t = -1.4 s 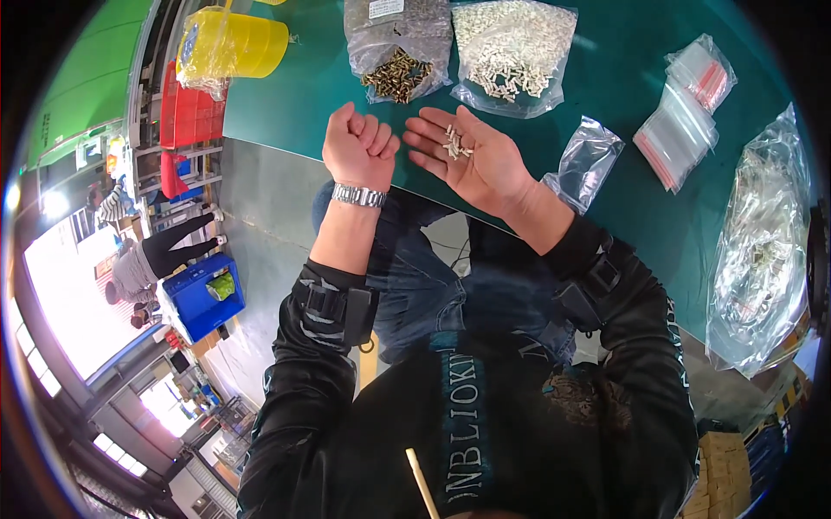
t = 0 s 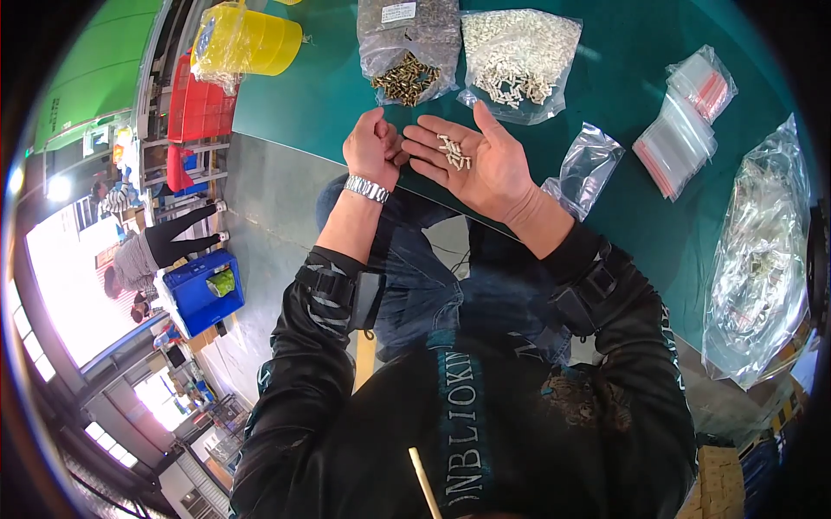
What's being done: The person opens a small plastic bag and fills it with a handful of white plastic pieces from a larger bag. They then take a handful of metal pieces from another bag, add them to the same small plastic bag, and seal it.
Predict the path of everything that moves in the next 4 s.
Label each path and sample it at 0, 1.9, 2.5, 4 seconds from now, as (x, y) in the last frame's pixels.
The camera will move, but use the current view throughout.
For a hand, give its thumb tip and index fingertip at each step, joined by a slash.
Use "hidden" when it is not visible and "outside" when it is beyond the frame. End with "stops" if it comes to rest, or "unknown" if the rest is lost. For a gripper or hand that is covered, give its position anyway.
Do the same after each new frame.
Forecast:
handful of white plastic pieces: hidden hidden (412, 145) (445, 193)
left hand: (378, 108)/(377, 133) (377, 108)/(376, 131) (399, 119)/(416, 119) (443, 189)/(461, 163)

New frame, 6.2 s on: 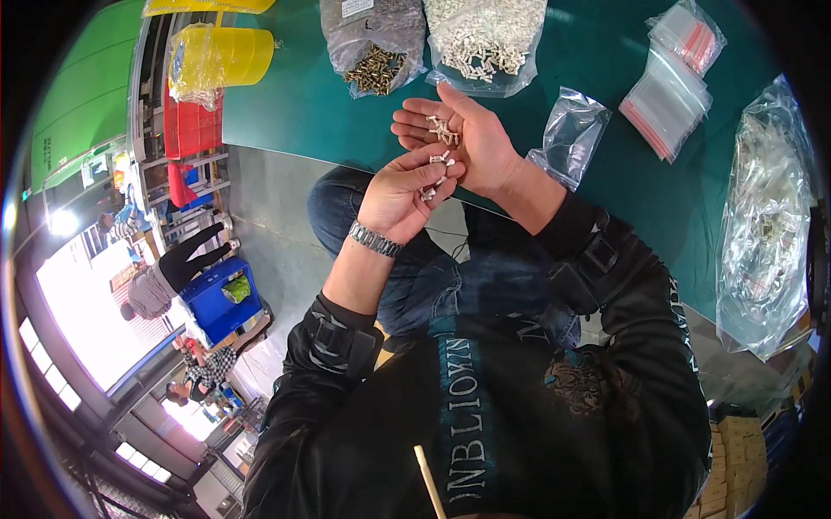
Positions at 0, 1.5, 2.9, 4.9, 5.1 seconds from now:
handful of white plastic pieces: (436, 175) (425, 161) (440, 153) hidden (449, 153)
left hand: (434, 163)/(447, 147) (415, 150)/(433, 126) (432, 155)/(448, 134) unknown

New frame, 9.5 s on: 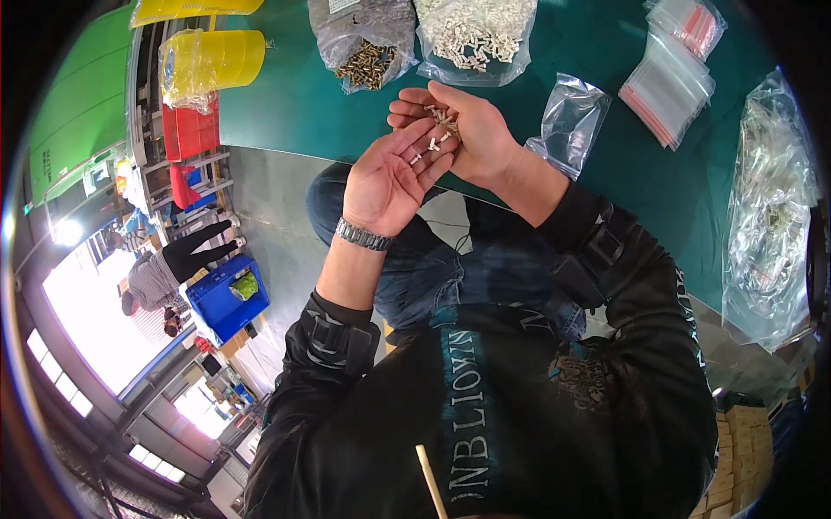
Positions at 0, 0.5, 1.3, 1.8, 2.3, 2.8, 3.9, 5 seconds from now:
small clear plastic bag: (571, 123) (571, 123) (571, 123) (571, 123) (571, 123) (571, 123) (572, 131) (544, 136)
handful of white plastic pieces: (441, 117) (438, 126) (433, 140) (430, 148) (431, 145) (430, 142) (554, 256) (583, 211)
left hand: (394, 132)/(431, 121) (391, 131)/(428, 121) (398, 121)/(410, 98) (493, 54)/(498, 35) (477, 41)/(477, 32) (452, 35)/(455, 42) (540, 150)/(557, 137) (552, 166)/(547, 161)

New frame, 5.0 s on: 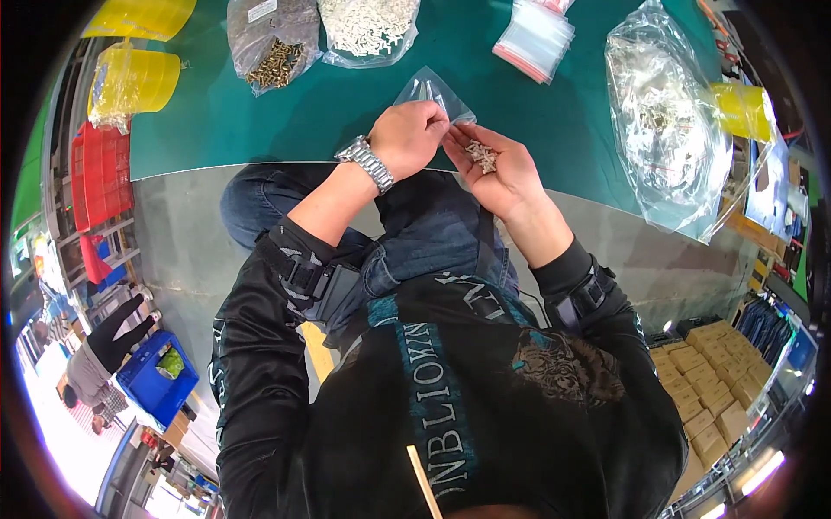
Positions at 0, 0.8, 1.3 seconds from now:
handful of white plastic pieces: (482, 157) (477, 149) (469, 132)
right hand: (478, 129)/(460, 126) (475, 124)/(461, 122) (472, 103)/(464, 111)

